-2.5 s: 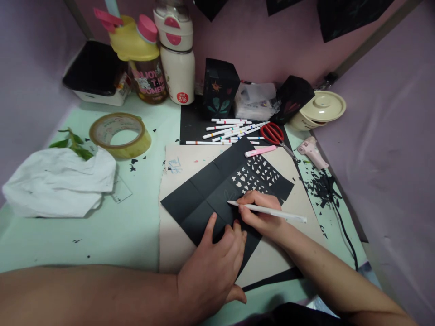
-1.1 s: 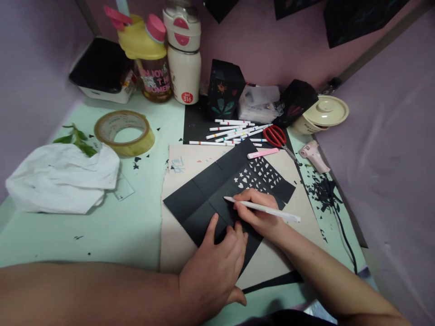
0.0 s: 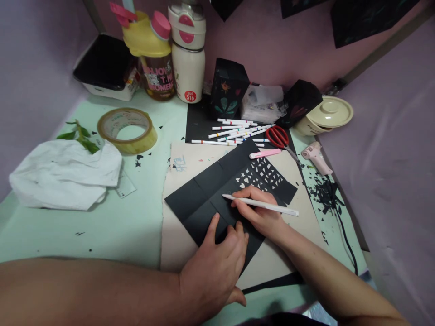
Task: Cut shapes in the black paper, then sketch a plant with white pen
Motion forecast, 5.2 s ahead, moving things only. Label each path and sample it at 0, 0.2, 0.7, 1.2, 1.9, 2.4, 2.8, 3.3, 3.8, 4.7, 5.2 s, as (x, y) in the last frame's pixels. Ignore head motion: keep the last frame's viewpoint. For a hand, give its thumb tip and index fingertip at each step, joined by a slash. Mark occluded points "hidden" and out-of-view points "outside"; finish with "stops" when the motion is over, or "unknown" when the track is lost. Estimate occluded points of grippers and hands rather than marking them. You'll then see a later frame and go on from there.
white pen: (261, 205) (260, 204) (262, 206) (264, 207) (267, 209) (270, 210) (272, 211) (272, 211) (274, 209) (283, 209) (278, 213)
right hand: (237, 200)/(233, 202) (236, 201)/(233, 203) (237, 202)/(234, 205) (238, 203)/(237, 207) (240, 205)/(242, 209) (242, 205)/(244, 211) (243, 206)/(247, 212) (244, 206)/(249, 213) (245, 205)/(250, 211) (255, 206)/(255, 208) (252, 205)/(250, 210)

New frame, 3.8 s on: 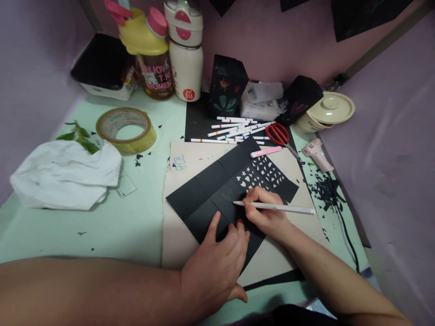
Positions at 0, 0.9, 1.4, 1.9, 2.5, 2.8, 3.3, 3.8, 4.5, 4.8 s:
white pen: (274, 206) (283, 206) (278, 211) (274, 211) (273, 211) (272, 210) (269, 209) (262, 208) (258, 211) (261, 212)
right hand: (245, 203)/(250, 209) (255, 204)/(255, 206) (253, 203)/(251, 208) (249, 203)/(247, 209) (247, 204)/(247, 211) (247, 204)/(246, 210) (244, 203)/(243, 210) (237, 204)/(236, 207) (233, 207)/(232, 209) (235, 208)/(235, 213)

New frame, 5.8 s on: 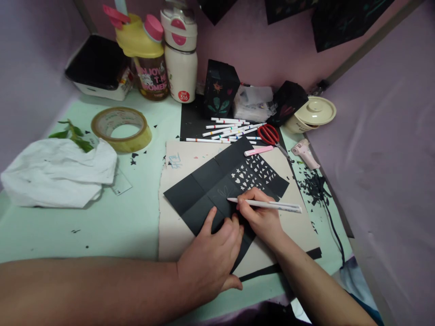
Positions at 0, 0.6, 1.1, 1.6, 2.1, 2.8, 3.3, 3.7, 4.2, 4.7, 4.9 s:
white pen: (264, 205) (265, 207) (267, 208) (272, 209) (277, 209) (274, 213) (268, 213) (265, 212) (291, 206) (269, 202) (266, 200)
right hand: (240, 199)/(240, 207) (240, 200)/(241, 207) (241, 200)/(243, 208) (245, 199)/(247, 207) (250, 198)/(251, 206) (247, 202)/(249, 211) (241, 203)/(242, 211) (239, 203)/(239, 210) (263, 192)/(261, 192) (243, 197)/(245, 201) (242, 197)/(243, 202)

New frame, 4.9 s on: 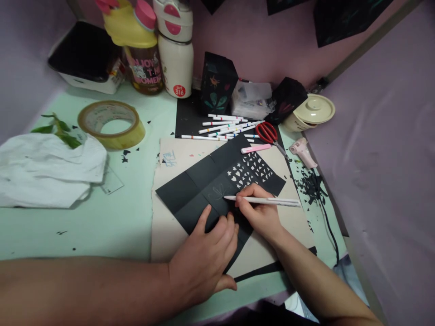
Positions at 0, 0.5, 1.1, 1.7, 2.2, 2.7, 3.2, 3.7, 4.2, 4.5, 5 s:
white pen: (262, 200) (260, 200) (265, 202) (264, 200) (270, 196) (263, 189) (261, 190) (262, 192) (263, 194) stops
black paper with cut-out shapes: (220, 192) (219, 191) (219, 192) (219, 192) (232, 189) stops
pink craft knife: (256, 149) (256, 149) (256, 149) (256, 149) (272, 164) (276, 166) stops
left hand: (239, 286)/(237, 227) (239, 286)/(237, 228) (238, 288)/(237, 229) (239, 286)/(236, 230) (231, 277)/(224, 227) stops
right hand: (238, 197)/(239, 202) (237, 197)/(238, 203) (241, 202)/(245, 207) (241, 198)/(241, 199) (247, 193)/(250, 199) (239, 186)/(240, 193) (239, 186)/(240, 193) (240, 189)/(242, 198) (240, 192)/(242, 200) (240, 193)/(243, 202) (241, 196)/(244, 202)

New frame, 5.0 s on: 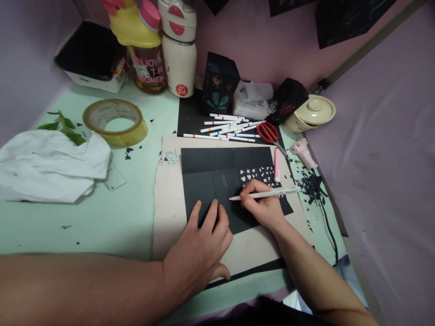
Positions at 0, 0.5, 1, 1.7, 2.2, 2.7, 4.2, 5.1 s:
right hand: (241, 194)/(245, 201) (243, 196)/(247, 202) (245, 198)/(250, 203) (240, 186)/(237, 188) (243, 189)/(240, 195) (242, 190)/(239, 195) (240, 189)/(238, 194) (249, 188)/(245, 191)

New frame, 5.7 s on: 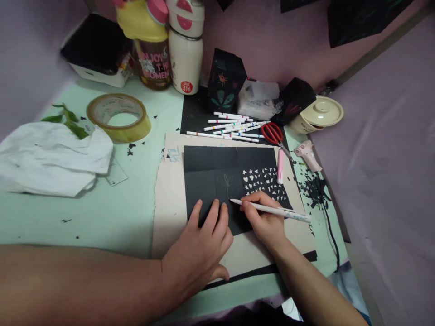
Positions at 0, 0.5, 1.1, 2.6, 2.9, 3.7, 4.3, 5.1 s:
white pen: (271, 209) (269, 209) (266, 210) (272, 213) (273, 213) (274, 216) (283, 215) (274, 208)
right hand: (245, 201)/(242, 206) (244, 200)/(240, 205) (241, 203)/(238, 205) (245, 204)/(244, 210) (247, 201)/(245, 209) (247, 204)/(244, 210) (253, 205)/(252, 212) (251, 204)/(249, 210)

